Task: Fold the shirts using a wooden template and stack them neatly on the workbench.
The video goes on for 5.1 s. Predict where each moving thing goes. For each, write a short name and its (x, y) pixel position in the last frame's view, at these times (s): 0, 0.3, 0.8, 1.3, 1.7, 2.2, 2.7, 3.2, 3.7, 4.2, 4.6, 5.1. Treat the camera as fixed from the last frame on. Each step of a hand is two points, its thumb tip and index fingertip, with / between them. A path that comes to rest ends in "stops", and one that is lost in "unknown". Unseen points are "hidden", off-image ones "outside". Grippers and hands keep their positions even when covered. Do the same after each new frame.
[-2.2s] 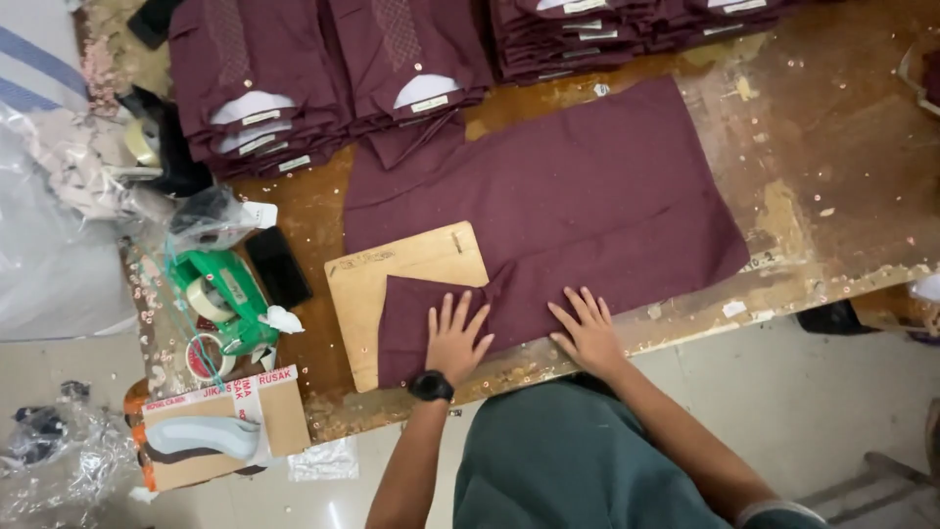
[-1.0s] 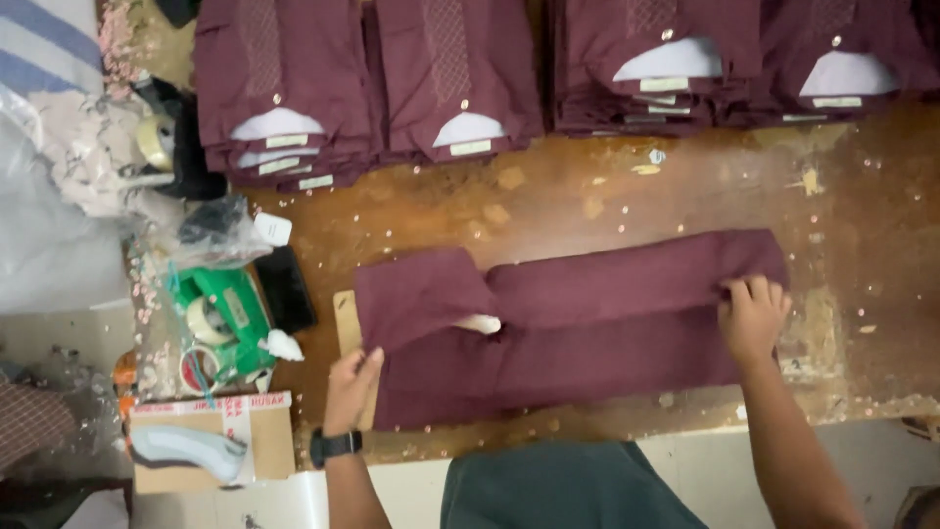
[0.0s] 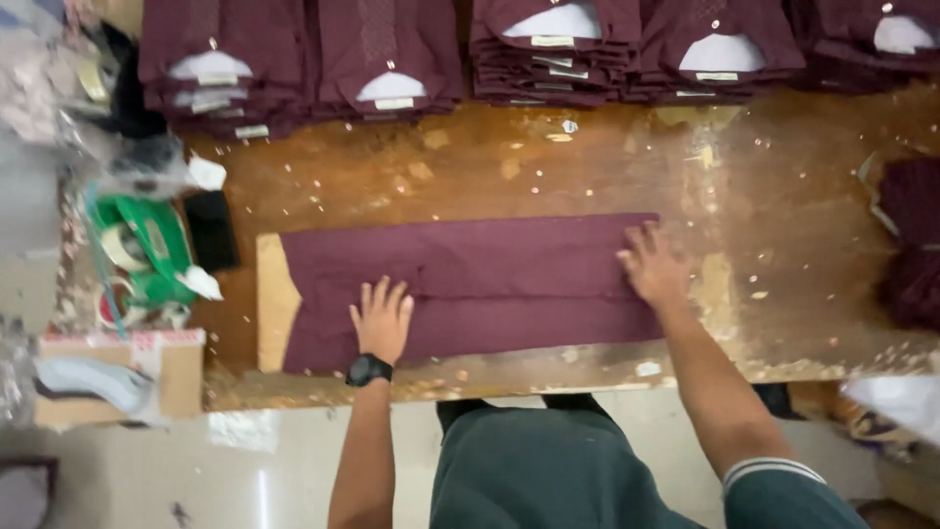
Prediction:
maroon shirt: (470, 291) (474, 283) (435, 283) (420, 290) (352, 303) (313, 304) (274, 297) (395, 302) (398, 287) (398, 292) (371, 292) (359, 106)
square wooden folding board: (331, 300) (331, 300) (331, 300) (331, 300) (331, 300) (331, 300) (292, 304) (415, 316) (518, 312) (573, 200) (544, 185) (544, 185)
left hand: (410, 300)/(403, 286) (596, 339)/(587, 311) (580, 327)/(564, 324) (541, 353)/(515, 338) (441, 337)/(450, 327) (296, 357)/(306, 352) (276, 384)/(273, 395) (414, 384)/(404, 373) (423, 365)/(414, 367) (408, 363)/(409, 369) (357, 350)/(343, 340) (308, 153)/(308, 109)
right hand: (624, 250)/(629, 229) (659, 221)/(667, 201) (557, 206)/(556, 193) (574, 287)/(548, 283) (414, 292)/(416, 281) (284, 246)/(274, 228) (356, 212)/(318, 195) (513, 277)/(506, 273) (566, 320)/(567, 324) (598, 228)/(610, 214) (415, 262)/(432, 242) (425, 105)/(429, 89)

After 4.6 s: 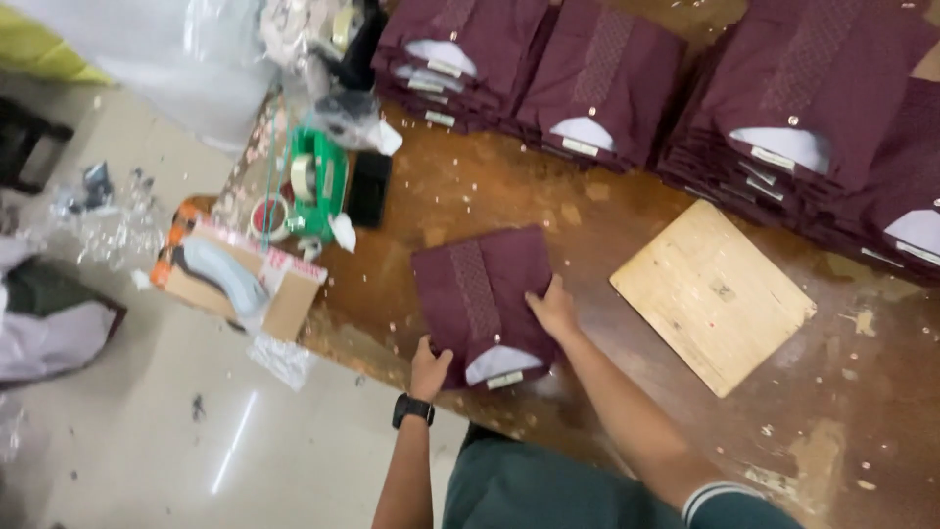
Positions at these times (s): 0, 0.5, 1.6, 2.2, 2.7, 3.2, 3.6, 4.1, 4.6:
maroon shirt: (485, 306) (581, 178) (617, 22) stops
maroon shirt: hidden hidden hidden outside outside outside outside outside (742, 507)
left hand: (450, 352)/(437, 336) (505, 170)/(521, 131) (470, 435)/(461, 415) outside outside outside outside outside (545, 429)/(547, 417)
right hand: (529, 294)/(549, 282) (622, 168)/(630, 155) (499, 383)/(492, 369) outside outside outside outside (758, 518)/(753, 494) outside

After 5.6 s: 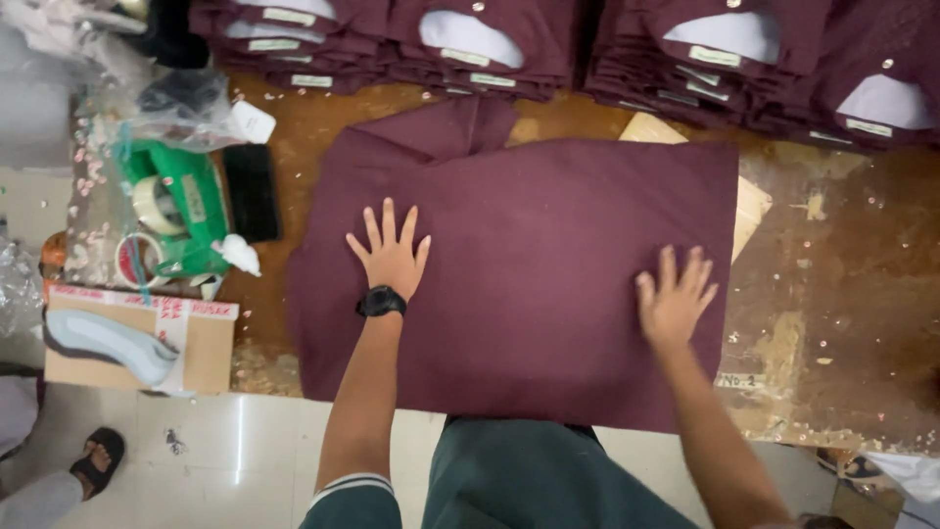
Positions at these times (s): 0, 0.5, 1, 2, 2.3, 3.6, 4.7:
maroon shirt: (514, 272) (538, 265) (540, 263) (546, 272) (540, 274) (531, 280) (519, 276)
left hand: (426, 242)/(414, 214) (537, 269)/(535, 245) (616, 297)/(617, 269) stops
right hand: (637, 283)/(658, 254) (674, 289)/(685, 262) (733, 308)/(734, 289) (745, 313)/(745, 313) (728, 304)/(727, 305) (718, 310)/(719, 313) (742, 213)/(757, 210)

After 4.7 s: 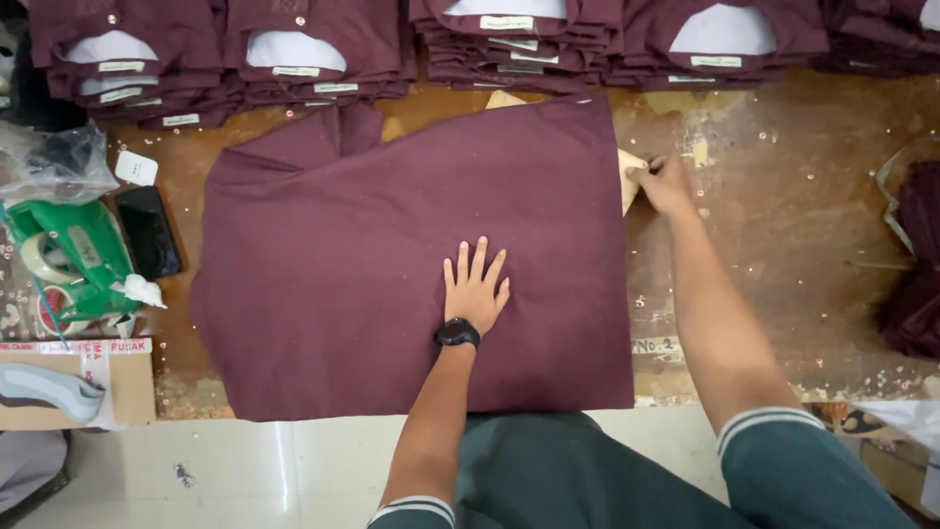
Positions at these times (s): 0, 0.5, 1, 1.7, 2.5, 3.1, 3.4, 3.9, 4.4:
square wooden folding board: (558, 173) (786, 219) (539, 256) (265, 296) (258, 299) stops
maroon shirt: (419, 264) (419, 264) (419, 264) (419, 264) (436, 272) (436, 248) (438, 248) (430, 249) (440, 254)
left hand: (506, 280)/(503, 251) (496, 286)/(490, 254) (277, 381)/(252, 368) (195, 356)/(188, 340) (282, 459)/(286, 441) (217, 295)/(189, 277) (318, 345)/(317, 318) (288, 256)/(285, 248) (248, 150)/(249, 147)
right hand: (629, 174)/(649, 169) (918, 245)/(910, 263) unknown

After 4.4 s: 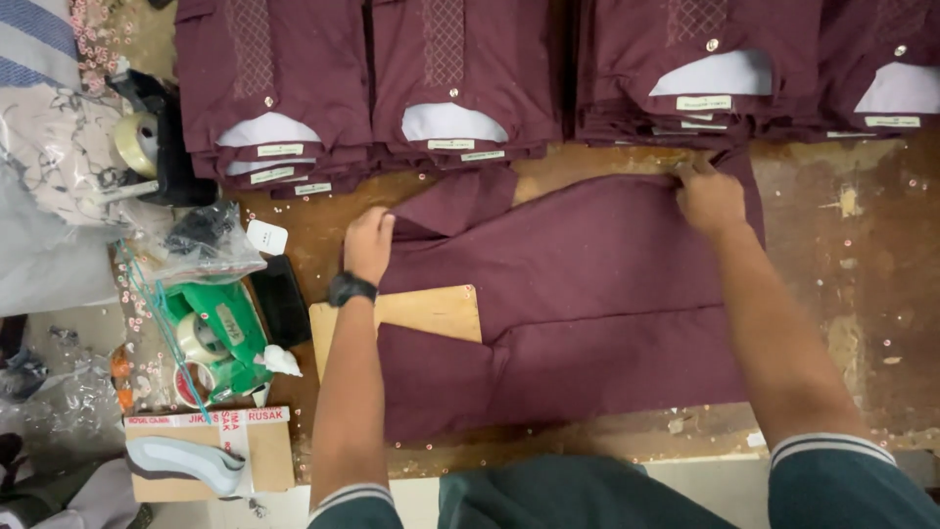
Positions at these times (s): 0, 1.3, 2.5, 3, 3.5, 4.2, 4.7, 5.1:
maroon shirt: (566, 309) (562, 357) (554, 351) (548, 339) (516, 325) (500, 343) (436, 364) (432, 356)
left hand: (389, 221)/(388, 217) (468, 419)/(464, 388) (552, 403)/(549, 371) (699, 410)/(688, 376) (737, 398)/(727, 371) (673, 433)/(612, 406) (417, 441)/(421, 430) (386, 438)/(392, 435)
right hand: (684, 192)/(683, 171) (648, 386)/(689, 365) (594, 350)/(593, 316) (792, 300)/(803, 270) (705, 257)/(703, 240) (658, 351)/(648, 348) (382, 390)/(390, 378) (369, 337)/(354, 316)

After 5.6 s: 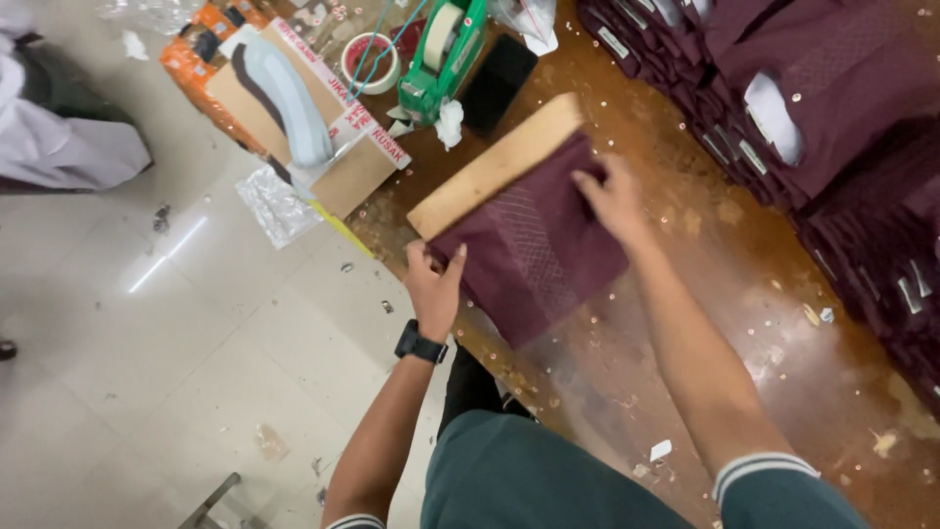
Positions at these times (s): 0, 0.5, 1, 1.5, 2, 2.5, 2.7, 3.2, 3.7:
square wooden folding board: (521, 210) (576, 315) (578, 302) (578, 302) (627, 364) (736, 349) (754, 345) (746, 362) (746, 362)
maroon shirt: (532, 242) (603, 339) (580, 297) (591, 308) (613, 319) (600, 301) (592, 273) (591, 224) (759, 358)
left hand: (459, 245)/(440, 254) (503, 369)/(512, 361) (506, 321)/(491, 308) (509, 325)/(501, 317) (530, 330)/(515, 320) (515, 318)/(504, 313) (501, 292)/(490, 286) (492, 264)/(482, 253) (585, 310)/(587, 289)
right hand: (579, 177)/(591, 162) (661, 325)/(642, 310) (633, 287)/(638, 267) (629, 359)/(622, 355) (648, 421)/(642, 425) (751, 448)/(771, 448) (700, 386)/(719, 378) (603, 257)/(616, 261) (655, 379)/(657, 362)

